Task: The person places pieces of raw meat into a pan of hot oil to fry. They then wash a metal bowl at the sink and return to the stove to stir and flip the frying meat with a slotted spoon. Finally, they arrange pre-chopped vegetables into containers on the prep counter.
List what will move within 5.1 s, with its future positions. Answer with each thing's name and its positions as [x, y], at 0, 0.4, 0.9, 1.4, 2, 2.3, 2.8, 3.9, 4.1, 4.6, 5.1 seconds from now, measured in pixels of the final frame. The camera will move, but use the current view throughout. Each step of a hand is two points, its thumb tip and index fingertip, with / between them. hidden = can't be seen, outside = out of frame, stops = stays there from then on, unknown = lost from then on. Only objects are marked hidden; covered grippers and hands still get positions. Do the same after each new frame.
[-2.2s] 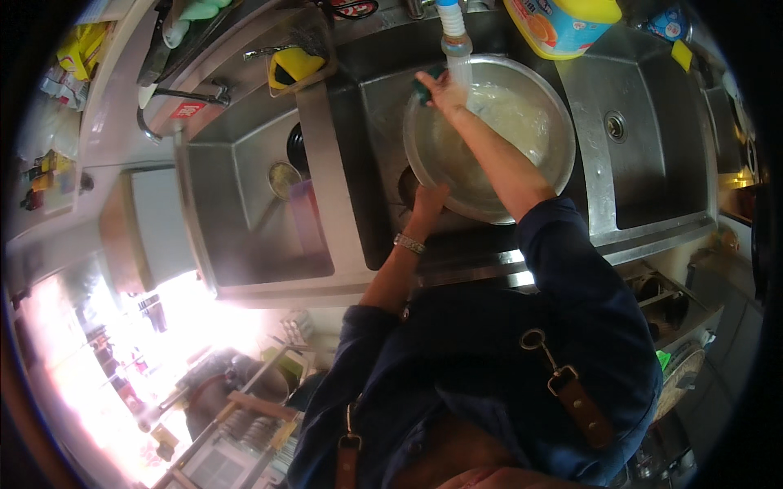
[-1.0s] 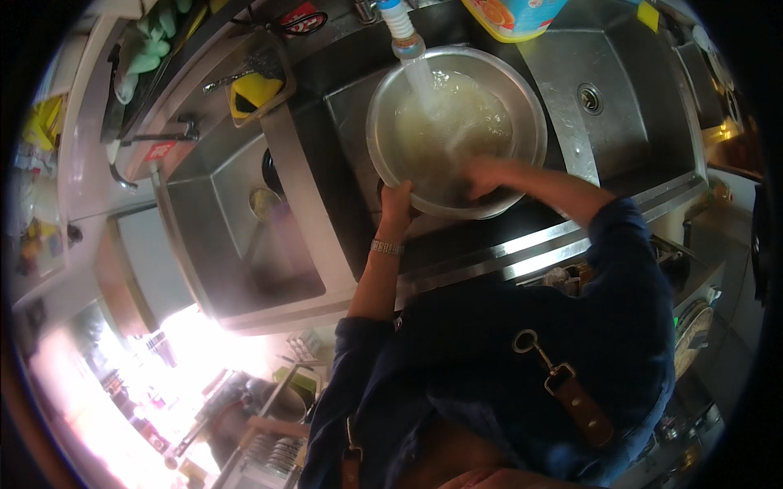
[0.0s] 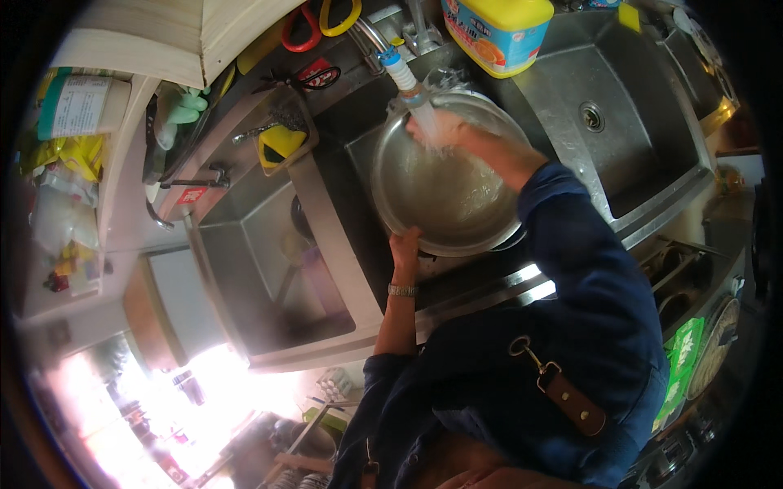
large stainless steel bowl: [450, 172] [463, 176] [466, 174] [453, 178] [428, 174] [385, 187] [430, 202] [389, 143] [402, 153] [381, 187] [405, 160]
green scouring sponge: hidden hidden hidden hidden hidden hidden hidden [393, 153] [408, 152] [445, 152] [479, 154]
left hand: [416, 230]/[414, 224] [418, 224]/[415, 215] [420, 222]/[416, 213] [405, 223]/[399, 211] [366, 212]/[372, 214] [316, 209]/[321, 203] [362, 247]/[383, 239] [337, 160]/[360, 146] [339, 164]/[365, 159] [320, 223]/[347, 211] [346, 190]/[364, 174]
right hand: [425, 137]/[425, 135] [482, 224]/[477, 212] [467, 197]/[462, 184] [490, 148]/[483, 136] [429, 229]/[429, 226] [399, 177]/[405, 175] [485, 163]/[473, 171] [404, 177]/[390, 169] [339, 135]/[330, 126] [331, 117]/[338, 123] [465, 168]/[469, 142]

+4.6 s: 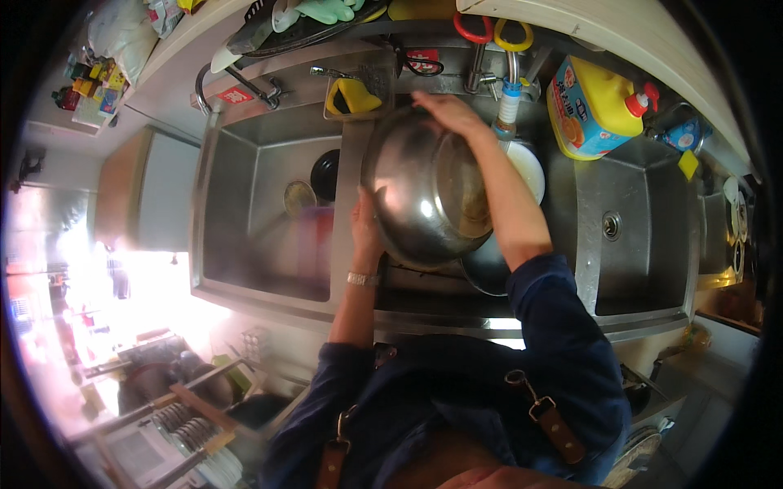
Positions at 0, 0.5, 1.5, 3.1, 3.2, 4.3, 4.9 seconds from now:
large stainless steel bowl: [431, 186] [455, 176] [454, 192] [475, 237] [473, 236] [476, 183] [430, 209]
green scouring sponge: [489, 188] [513, 205] hidden [356, 98] stops
left hand: [361, 186]/[387, 190] [390, 172]/[412, 167] [385, 185]/[407, 179] [416, 210]/[429, 210] [414, 211]/[427, 212] [420, 206]/[418, 173] [381, 251]/[373, 223]
right hand: [420, 103]/[418, 111] [501, 210]/[515, 191] [486, 159]/[491, 147] [546, 235]/[542, 219] [544, 230]/[541, 214] [542, 227]/[540, 217] [497, 158]/[494, 159]

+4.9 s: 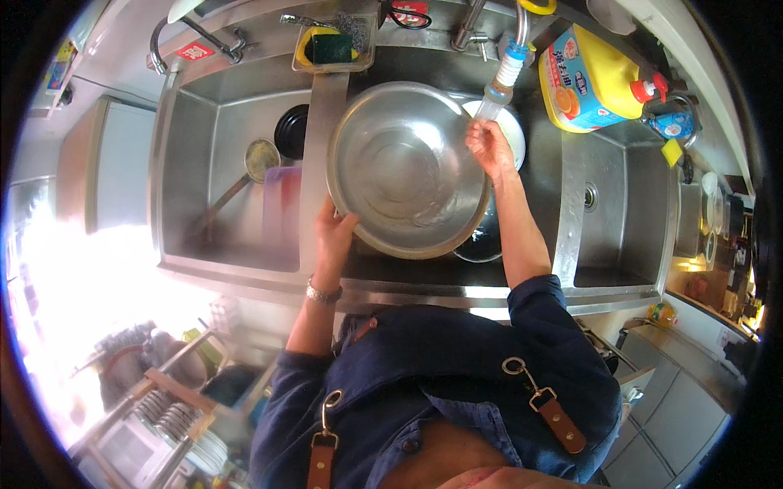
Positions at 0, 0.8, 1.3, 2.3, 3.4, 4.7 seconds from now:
large stainless steel bowl: [409, 170] [427, 177] [432, 178] [433, 181] [422, 166] [527, 253]
left hand: [355, 216]/[346, 185] [375, 218]/[368, 188] [378, 216]/[371, 189] [380, 224]/[372, 200] [411, 172]/[422, 178] [370, 207]/[378, 199]
right hand: [482, 120]/[479, 121] [483, 114]/[479, 116] [473, 85]/[464, 93] [483, 50]/[478, 55] [455, 265]/[425, 225] [618, 285]/[606, 270]

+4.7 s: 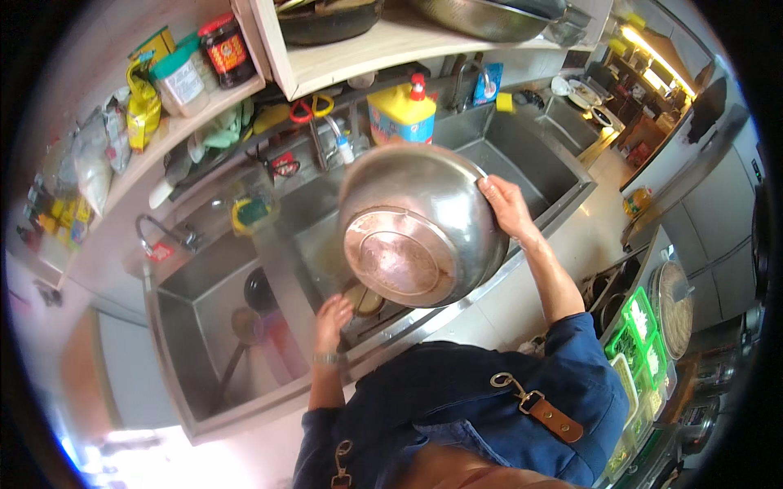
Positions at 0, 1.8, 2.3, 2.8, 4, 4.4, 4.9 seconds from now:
large stainless steel bowl: [422, 224] outside hidden hidden hidden hidden hidden
left hand: [335, 300]/[339, 295] [341, 320]/[346, 319] [368, 304]/[354, 289] [321, 420]/[321, 416] outside outside outside
right hand: [482, 181]/[476, 187] outside [381, 267]/[378, 261] [338, 359]/[334, 352] outside outside outside

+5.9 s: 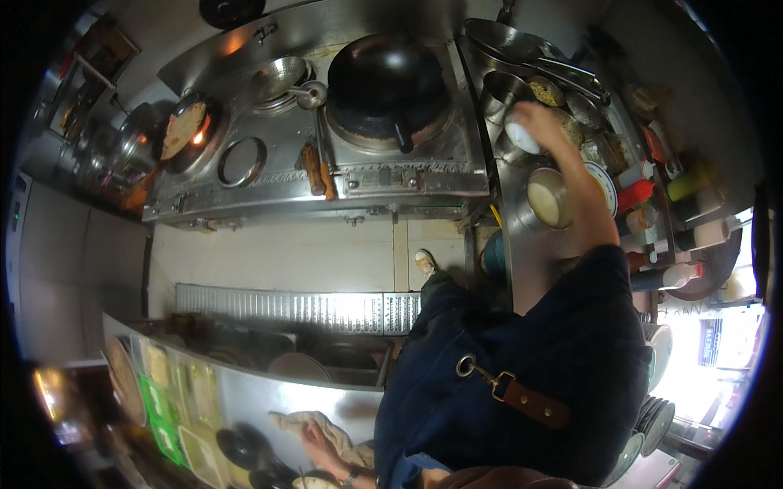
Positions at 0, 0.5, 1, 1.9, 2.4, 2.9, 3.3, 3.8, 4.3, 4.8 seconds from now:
large perforated steel skimmer: [504, 43] [504, 41] [504, 46] [466, 9] [197, 146] [142, 182] [143, 181] [153, 163] [143, 170] [137, 178]
metal ring stand: [241, 161] [241, 161] [241, 161] [241, 161] [241, 161] [241, 161] [257, 155] [301, 124] [269, 141] [285, 133]
left hand: [312, 422]/[308, 423] [362, 273]/[352, 276] [357, 261]/[354, 259] [360, 221]/[354, 222] [276, 187]/[279, 185] [189, 249]/[196, 252] [191, 251]/[192, 251] [181, 245]/[182, 242] [171, 246]/[172, 243] [171, 247]/[172, 248]
right hand: [514, 115]/[514, 102] [585, 80]/[588, 74] [589, 87]/[590, 79] [541, 83]/[545, 82] [276, 207]/[269, 185] [268, 167]/[276, 162] [289, 151]/[296, 138] [337, 124]/[349, 108] [299, 137]/[303, 120] [317, 127]/[321, 109]

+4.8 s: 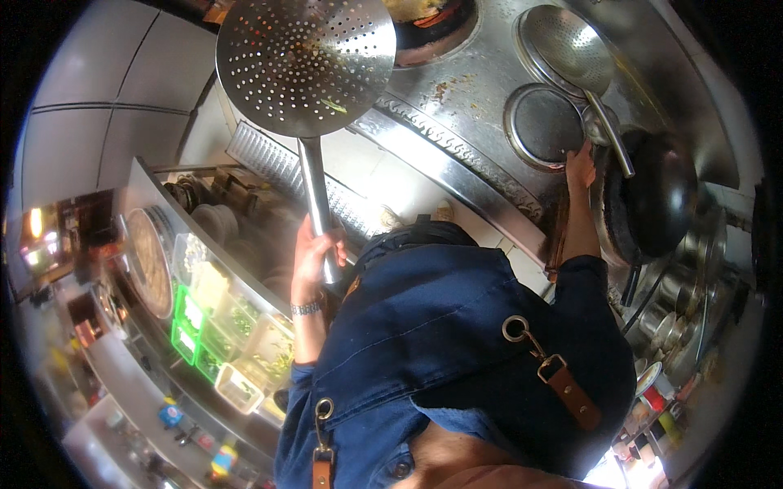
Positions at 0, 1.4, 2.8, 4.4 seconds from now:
large perforated steel skimmer: [306, 61] [359, 58] [542, 71] outside
metal ring stand: [544, 125] [477, 107] [471, 109] [471, 109]
bamboo wok brush: [558, 238] hidden [537, 150] hidden
left hand: [339, 230]/[335, 223] [358, 243]/[356, 230] [444, 203]/[444, 182] [346, 38]/[348, 46]
right hand: [572, 149]/[590, 134] [477, 138]/[483, 116] [537, 190]/[546, 153] [486, 117]/[492, 112]

